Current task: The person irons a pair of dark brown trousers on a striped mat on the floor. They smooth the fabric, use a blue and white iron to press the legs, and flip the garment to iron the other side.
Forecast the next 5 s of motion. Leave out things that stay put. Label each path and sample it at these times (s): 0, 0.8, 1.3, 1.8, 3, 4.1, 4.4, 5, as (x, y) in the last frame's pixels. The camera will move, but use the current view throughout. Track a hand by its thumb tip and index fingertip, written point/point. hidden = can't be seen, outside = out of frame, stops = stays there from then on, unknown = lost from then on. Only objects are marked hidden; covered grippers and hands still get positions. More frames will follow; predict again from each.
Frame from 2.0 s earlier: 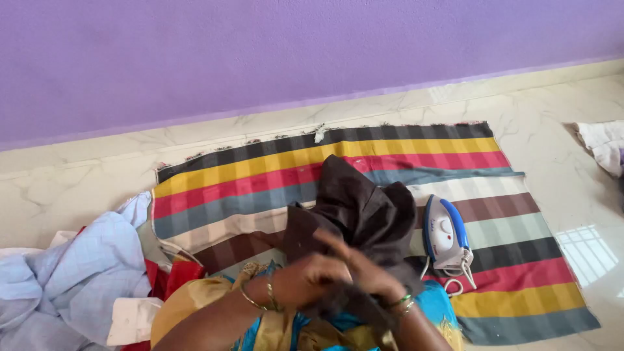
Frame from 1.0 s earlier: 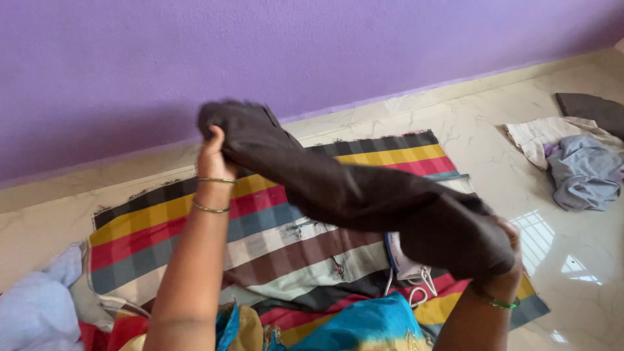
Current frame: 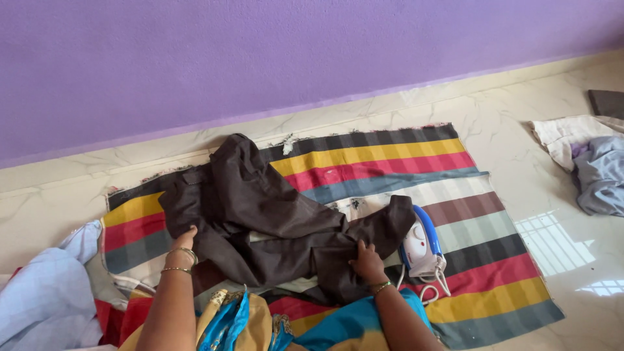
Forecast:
dark brown trousers: (268, 219) (246, 243) (245, 250) (245, 239) (246, 217) (250, 229) stops
blue and white iron: (421, 241) (421, 241) (421, 241) (421, 241) (434, 239) (460, 258) stops
left hand: (198, 219)/(198, 229) (134, 238)/(110, 242) (239, 197)/(240, 175) (224, 171)/(218, 165) (308, 256)/(300, 233) (251, 191)/(238, 176) (253, 193)/(246, 175) (255, 189)/(245, 173)
right hand: (349, 260)/(361, 237) (356, 268)/(357, 254) (367, 242)/(390, 234) (384, 225)/(393, 217) (430, 244)/(445, 236) (362, 164)/(377, 148) (366, 176)/(378, 161) (362, 163)/(375, 151)

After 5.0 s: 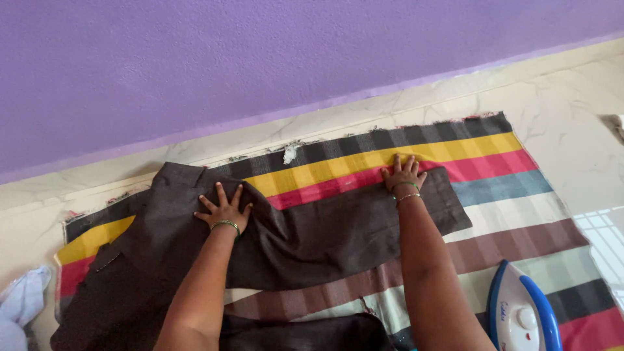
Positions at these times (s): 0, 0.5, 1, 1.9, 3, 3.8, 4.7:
dark brown trousers: (244, 252) (230, 255) (223, 229) (231, 276) (228, 254) (230, 249) (231, 264)
left hand: (251, 205)/(240, 185) (227, 213)/(213, 194) (207, 261)/(169, 253) (182, 307)/(164, 296) (118, 219)/(78, 223) (251, 264)/(253, 260) (249, 278)/(253, 277)
right hand: (381, 170)/(397, 155) (390, 177)/(400, 163) (389, 246)/(396, 236) (375, 246)/(384, 245) (450, 222)/(461, 219) (437, 223)/(439, 226) (477, 204)/(491, 193)

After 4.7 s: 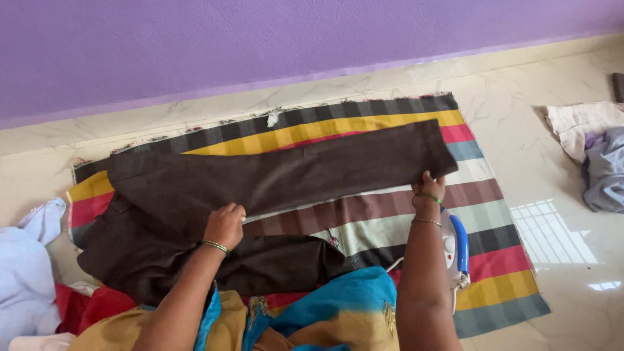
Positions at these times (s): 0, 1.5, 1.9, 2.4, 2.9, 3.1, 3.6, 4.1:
blue and white iron: (452, 246) (452, 246) (452, 246) (449, 244) (448, 240) (439, 218) (311, 197) (315, 197)
left hand: (240, 218)/(243, 217) (255, 204)/(241, 189) (280, 215)/(269, 194) (283, 235)/(275, 212) (284, 237)/(275, 215) stops
right hand: (425, 170)/(437, 162) (372, 195)/(381, 182) (411, 217)/(423, 211) (441, 263)/(475, 266) (451, 248)/(468, 249) (446, 235)/(460, 232) (318, 204)/(328, 186) (317, 195)/(333, 186)

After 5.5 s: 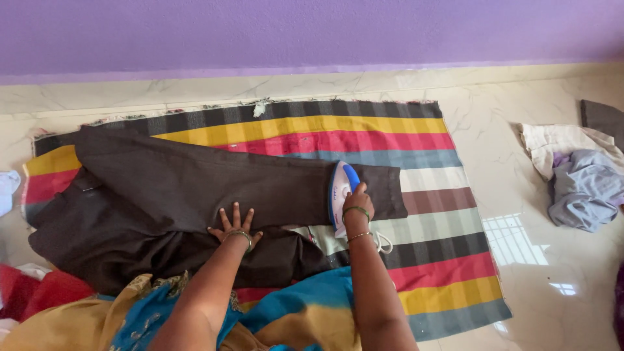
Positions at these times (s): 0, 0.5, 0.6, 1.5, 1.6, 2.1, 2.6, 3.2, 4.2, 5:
blue and white iron: (345, 194) (379, 190) (376, 191) (323, 197) (340, 194) (377, 192) (351, 204) (290, 192) (289, 180) (298, 187)
left hand: (262, 234)/(251, 209) (261, 234)/(250, 209) (260, 233)/(249, 209) (262, 233)/(250, 208) (262, 233)/(251, 207) (260, 232)/(250, 207) (259, 230)/(247, 207) (243, 223)/(232, 199) stops
right hand: (348, 193)/(362, 190) (382, 185)/(396, 185) (378, 186)/(393, 185) (326, 195)/(340, 188) (345, 193)/(358, 188) (380, 187)/(395, 186) (352, 200)/(371, 195) (291, 191)/(309, 179) (289, 176)/(308, 168) (298, 185)/(317, 177)

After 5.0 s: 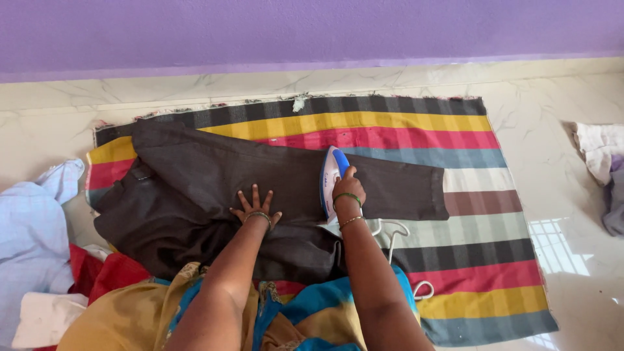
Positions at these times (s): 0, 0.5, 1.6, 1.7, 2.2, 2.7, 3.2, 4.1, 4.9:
blue and white iron: (336, 180) (345, 192) (388, 183) (393, 182) (408, 176) (423, 189) (408, 179) (418, 184) (340, 182)
right hand: (337, 179)/(355, 171) (349, 192)/(365, 182) (393, 180)/(408, 175) (398, 179)/(412, 174) (413, 173)/(429, 166) (430, 186)/(445, 178) (411, 180)/(429, 172) (425, 184)/(440, 173) (344, 182)/(359, 167)

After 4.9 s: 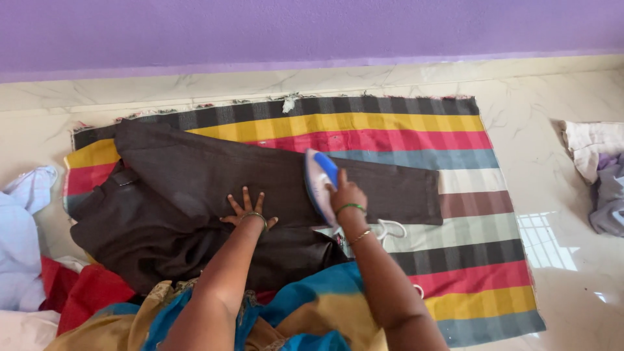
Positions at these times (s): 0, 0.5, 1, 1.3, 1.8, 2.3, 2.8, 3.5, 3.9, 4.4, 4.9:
blue and white iron: (324, 185) (365, 186) (431, 187) (380, 187) (307, 195) (406, 188) (372, 190) (359, 190) (419, 191) (374, 189) (322, 199)
right hand: (328, 185)/(344, 170) (370, 186)/(385, 174) (434, 186)/(450, 183) (384, 186)/(400, 179) (313, 197)/(323, 182) (412, 187)/(426, 182) (376, 190)/(395, 183) (366, 191)/(378, 180) (424, 192)/(443, 182) (377, 190)/(395, 184) (330, 200)/(340, 185)

